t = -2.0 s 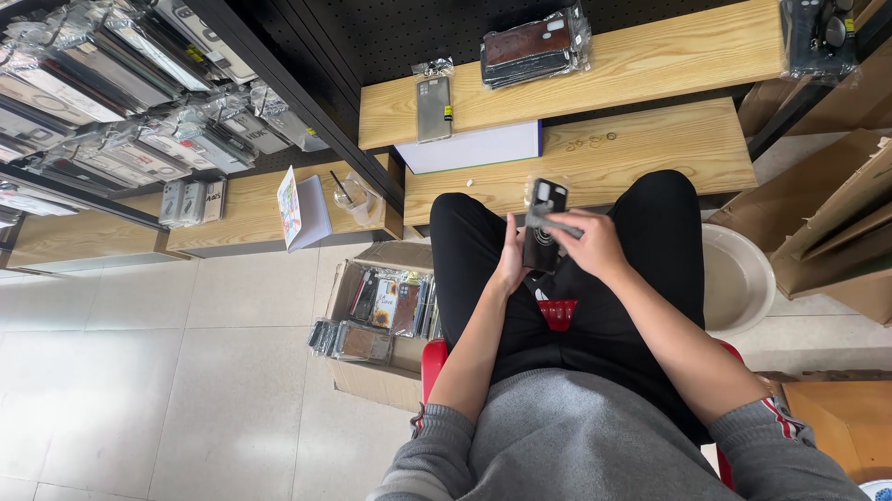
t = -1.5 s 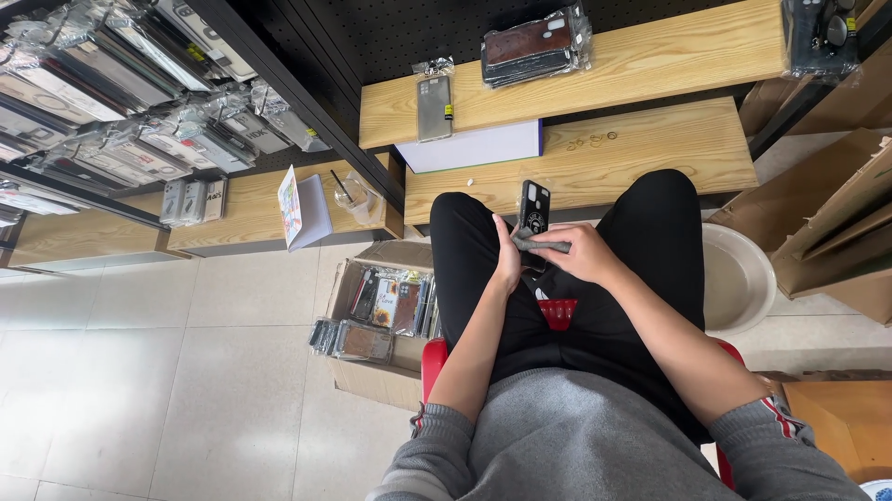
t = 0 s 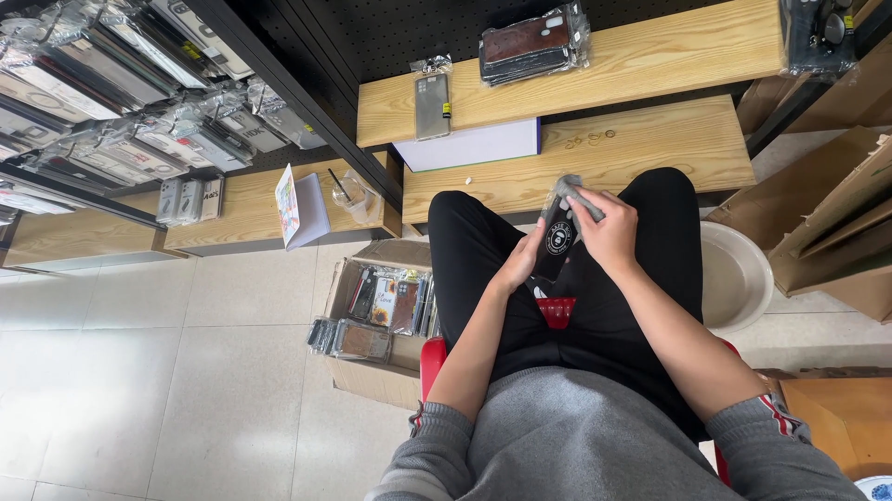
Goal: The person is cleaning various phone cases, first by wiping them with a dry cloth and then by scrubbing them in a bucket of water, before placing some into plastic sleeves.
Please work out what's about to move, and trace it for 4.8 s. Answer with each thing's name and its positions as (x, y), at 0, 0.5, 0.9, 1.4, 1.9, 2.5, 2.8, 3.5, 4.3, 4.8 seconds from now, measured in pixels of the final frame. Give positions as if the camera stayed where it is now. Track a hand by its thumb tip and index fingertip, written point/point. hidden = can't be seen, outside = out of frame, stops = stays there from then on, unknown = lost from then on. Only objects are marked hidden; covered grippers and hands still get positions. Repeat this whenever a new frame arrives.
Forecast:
black phone case with round white logo in plastic sleeve: (556, 234) (534, 222) (548, 223) (527, 215) (517, 212) (531, 216) (549, 225) (547, 236) (541, 232) (535, 230)
gray cleaning cloth: (577, 196) (553, 217) (584, 196) (565, 218) (555, 223) (565, 212) (586, 196) (555, 217) (565, 211) (555, 220)
left hand: (558, 211)/(567, 223) (534, 213)/(536, 203) (556, 222)/(557, 216) (530, 212)/(527, 207) (520, 210)/(515, 205) (534, 214)/(528, 204) (557, 229)/(554, 216) (554, 246)/(555, 245) (534, 222)/(544, 216) (531, 217)/(540, 221)
right hand: (569, 197)/(569, 187) (548, 221)/(544, 211) (572, 194)/(576, 186) (551, 212)/(553, 203) (545, 222)/(546, 210) (558, 211)/(558, 200) (577, 195)/(580, 187) (552, 221)/(544, 210) (557, 213)/(554, 202) (547, 220)/(546, 208)

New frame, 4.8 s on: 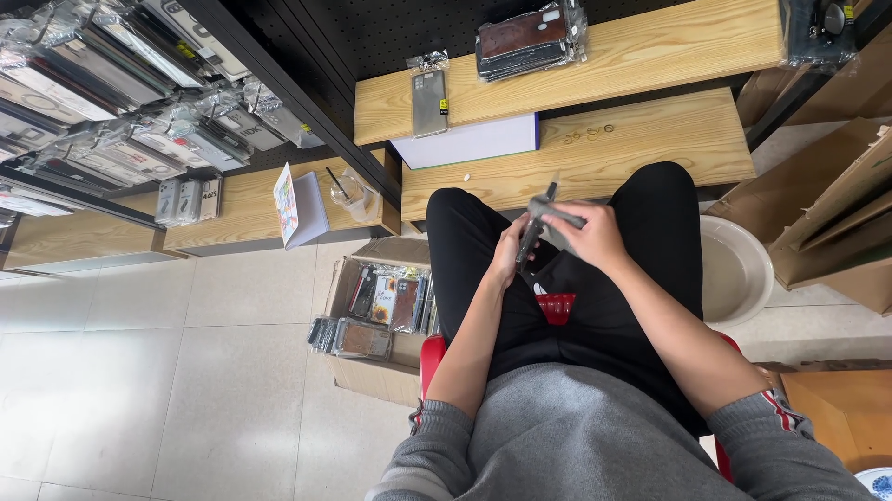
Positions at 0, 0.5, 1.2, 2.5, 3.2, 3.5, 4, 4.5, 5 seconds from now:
black phone case with round white logo in plastic sleeve: (534, 227) (529, 219) (526, 212) (556, 236) (538, 220) (555, 235) (528, 214) (552, 228) (522, 212)
gray cleaning cloth: (553, 217) (545, 239) (562, 215) (575, 195) (538, 241) (577, 196) (534, 243) (578, 197) (543, 232)
left hand: (529, 214)/(539, 218) (521, 217)/(529, 207) (531, 211)/(521, 204) (564, 223)/(555, 213) (495, 207)/(537, 213) (515, 205)/(559, 214) (483, 208)/(519, 202) (519, 203)/(554, 208) (487, 204)/(511, 197)
right hand: (545, 217)/(544, 205) (534, 244)/(529, 231) (551, 213)/(552, 202) (563, 200)/(564, 191) (537, 241)/(528, 232) (569, 199)/(570, 188) (537, 246)/(529, 239) (569, 200)/(571, 189) (539, 238)/(533, 227)

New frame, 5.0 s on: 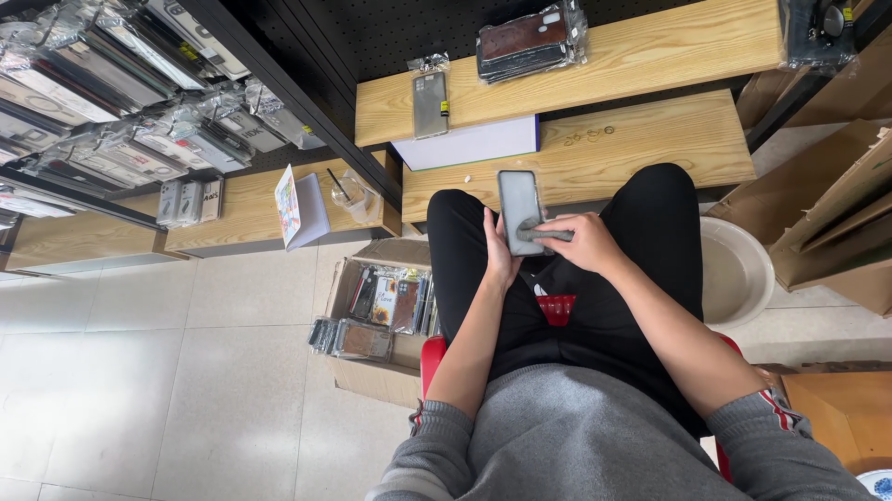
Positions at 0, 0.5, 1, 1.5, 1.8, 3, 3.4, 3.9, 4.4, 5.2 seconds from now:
black phone case with round white logo in plastic sleeve: (521, 213) (548, 224) (533, 218) (539, 228) (543, 234) (527, 218) (541, 226) (530, 220) (544, 233) (537, 225)
gray cleaning cloth: (542, 232) (581, 196) (555, 217) (564, 208) (576, 196) (547, 230) (561, 208) (541, 228) (552, 219) (570, 203)
left hand: (487, 204)/(511, 198) (525, 206)/(551, 207) (521, 210)/(530, 202) (538, 212)/(548, 215) (546, 215)/(546, 208) (518, 206)/(516, 199) (535, 211)/(529, 200) (509, 207)/(526, 204) (508, 205)/(544, 206) (526, 206)/(525, 202)
right hand: (538, 239)/(533, 227) (574, 197)/(578, 186) (550, 219)/(546, 209) (557, 210)/(552, 197) (566, 198)/(567, 189) (546, 233)/(537, 227) (557, 209)/(554, 199) (539, 234)/(533, 223) (548, 222)/(540, 213) (560, 204)/(562, 195)

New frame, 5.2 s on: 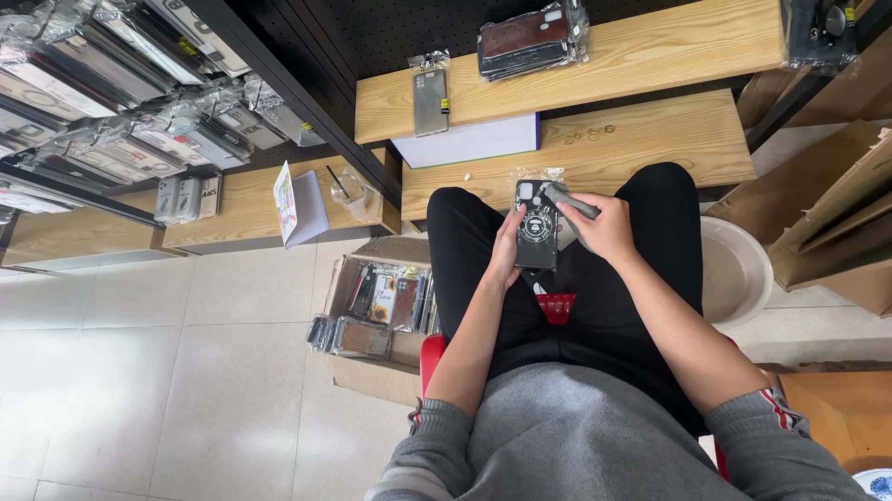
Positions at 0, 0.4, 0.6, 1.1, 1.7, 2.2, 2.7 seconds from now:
black phone case with round white logo in plastic sleeve: (537, 224) (516, 217) (535, 223) (538, 225) (545, 240) (532, 229) (530, 226)
gray cleaning cloth: (570, 203) (553, 231) (571, 214) (569, 222) (575, 201) (547, 226) (553, 223)
left hand: (526, 205)/(525, 201) (506, 207)/(503, 206) (528, 209)/(529, 199) (536, 211)/(539, 204) (539, 210)/(565, 225) (515, 212)/(536, 215) (514, 210)/(535, 215)
right hand: (560, 204)/(563, 194) (538, 233)/(537, 219) (553, 206)/(555, 195) (554, 212)/(553, 202) (560, 200)/(562, 188) (537, 232)/(533, 219) (543, 227)/(539, 214)

